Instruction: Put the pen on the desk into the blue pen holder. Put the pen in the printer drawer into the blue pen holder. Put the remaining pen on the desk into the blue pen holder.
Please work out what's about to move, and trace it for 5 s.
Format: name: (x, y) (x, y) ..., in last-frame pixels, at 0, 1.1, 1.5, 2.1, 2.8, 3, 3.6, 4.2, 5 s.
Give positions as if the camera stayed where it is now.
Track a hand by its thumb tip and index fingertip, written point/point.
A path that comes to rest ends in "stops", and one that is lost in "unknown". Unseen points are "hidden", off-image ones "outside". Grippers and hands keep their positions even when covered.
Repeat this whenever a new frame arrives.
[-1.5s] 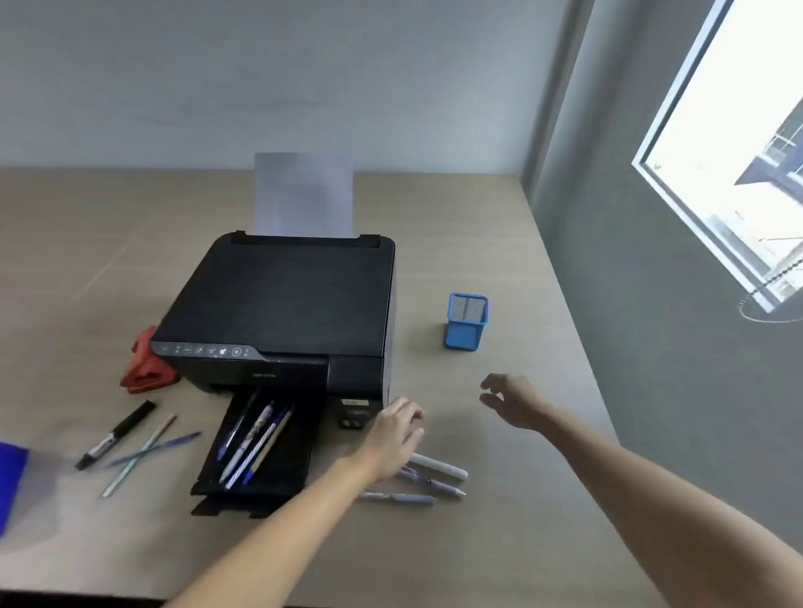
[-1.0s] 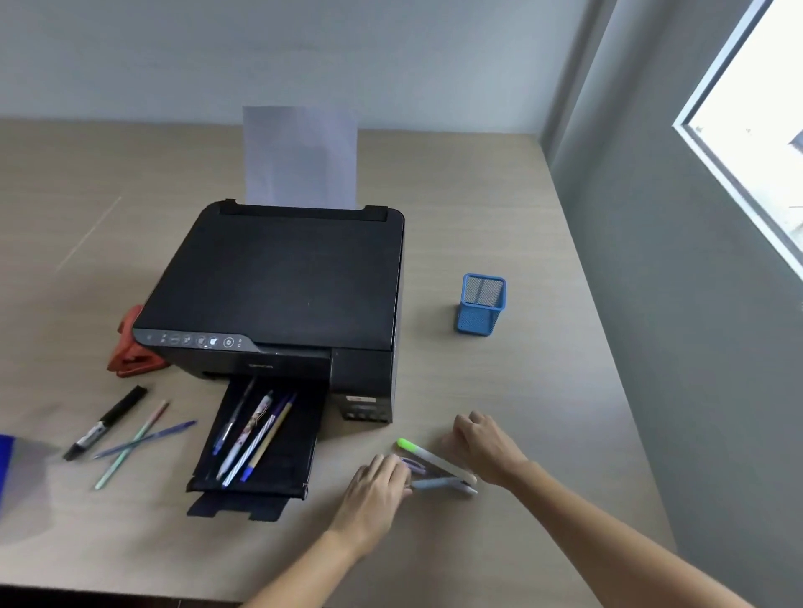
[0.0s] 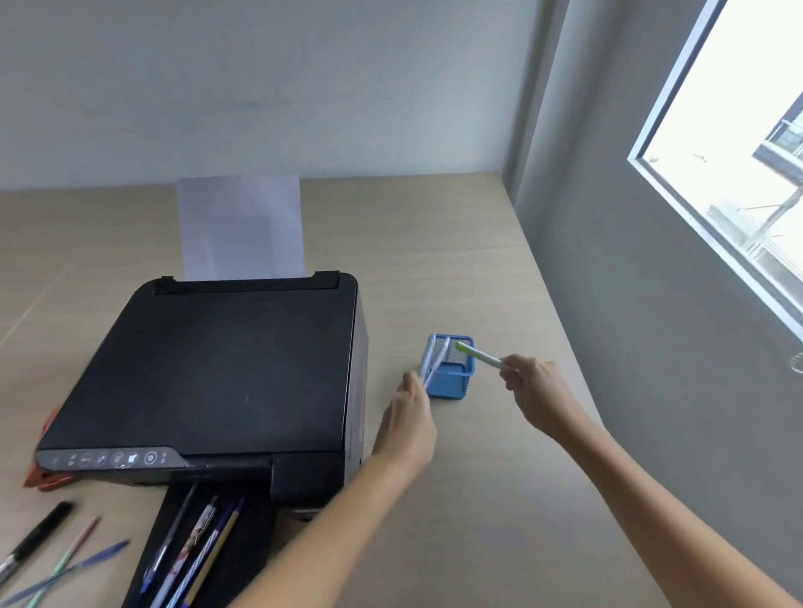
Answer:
white pen with green cap: (484, 357) (457, 371) (457, 371) (457, 371) (457, 371) hidden hidden hidden hidden
bunch of patterned and blue pens: (175, 554) (175, 554) (175, 554) (171, 542) (34, 510) (228, 408) (434, 358) hidden hidden
bunch of blue-capped pens: (201, 566) (201, 566) (201, 566) (249, 512) (157, 560) (359, 382) (463, 352) hidden hidden
black marker and green pencil: (31, 545) (31, 545) (31, 545) (31, 545) (31, 545) (31, 545) (31, 545) (31, 545) (46, 510)
left hand: (416, 394)/(418, 390) (170, 550)/(169, 564) (143, 555)/(151, 527) (174, 596)/(168, 581) (40, 521)/(73, 524) (227, 409)/(249, 412) (418, 346)/(414, 351) (171, 383)/(186, 382) (28, 531)/(49, 500)
right hand: (511, 372)/(507, 381) (334, 584)/(329, 587) (223, 536)/(214, 556) (241, 534)/(261, 519) (140, 519)/(149, 560) (360, 362)/(354, 384) (462, 353)/(458, 352) (267, 330)/(255, 328) (98, 551)/(99, 535)

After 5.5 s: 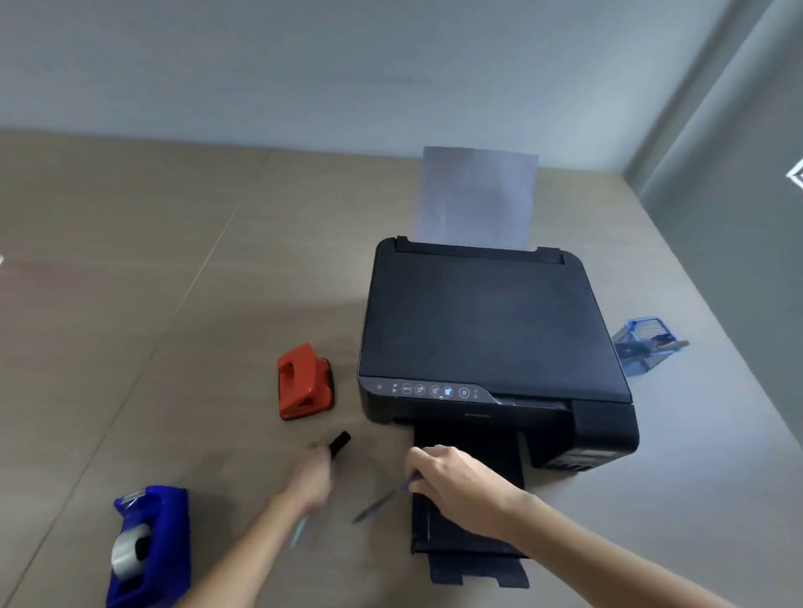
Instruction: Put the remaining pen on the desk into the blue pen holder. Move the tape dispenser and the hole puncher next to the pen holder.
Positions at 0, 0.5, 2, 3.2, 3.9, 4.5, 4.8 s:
black marker and green pencil: (324, 461) (473, 277) (640, 335) stops
thin blue pen: (389, 498) (794, 349) hidden hidden hidden hidden hidden
blue tape dispenser: (151, 548) hidden hidden (154, 550) (370, 476) (750, 481) (683, 446)
red hole puncher: (305, 382) (305, 382) (305, 382) (301, 382) (443, 294) outside (742, 432)
left hand: (330, 453)/(334, 428) (495, 255)/(499, 258) (683, 324)/(657, 290) (162, 550)/(146, 548) (378, 485)/(369, 463) (771, 483)/(731, 476) (689, 447)/(670, 445)
right hand: (410, 479)/(416, 475) outside (734, 316)/(724, 305) (305, 383)/(313, 381) (479, 302)/(474, 303) outside (758, 439)/(756, 436)

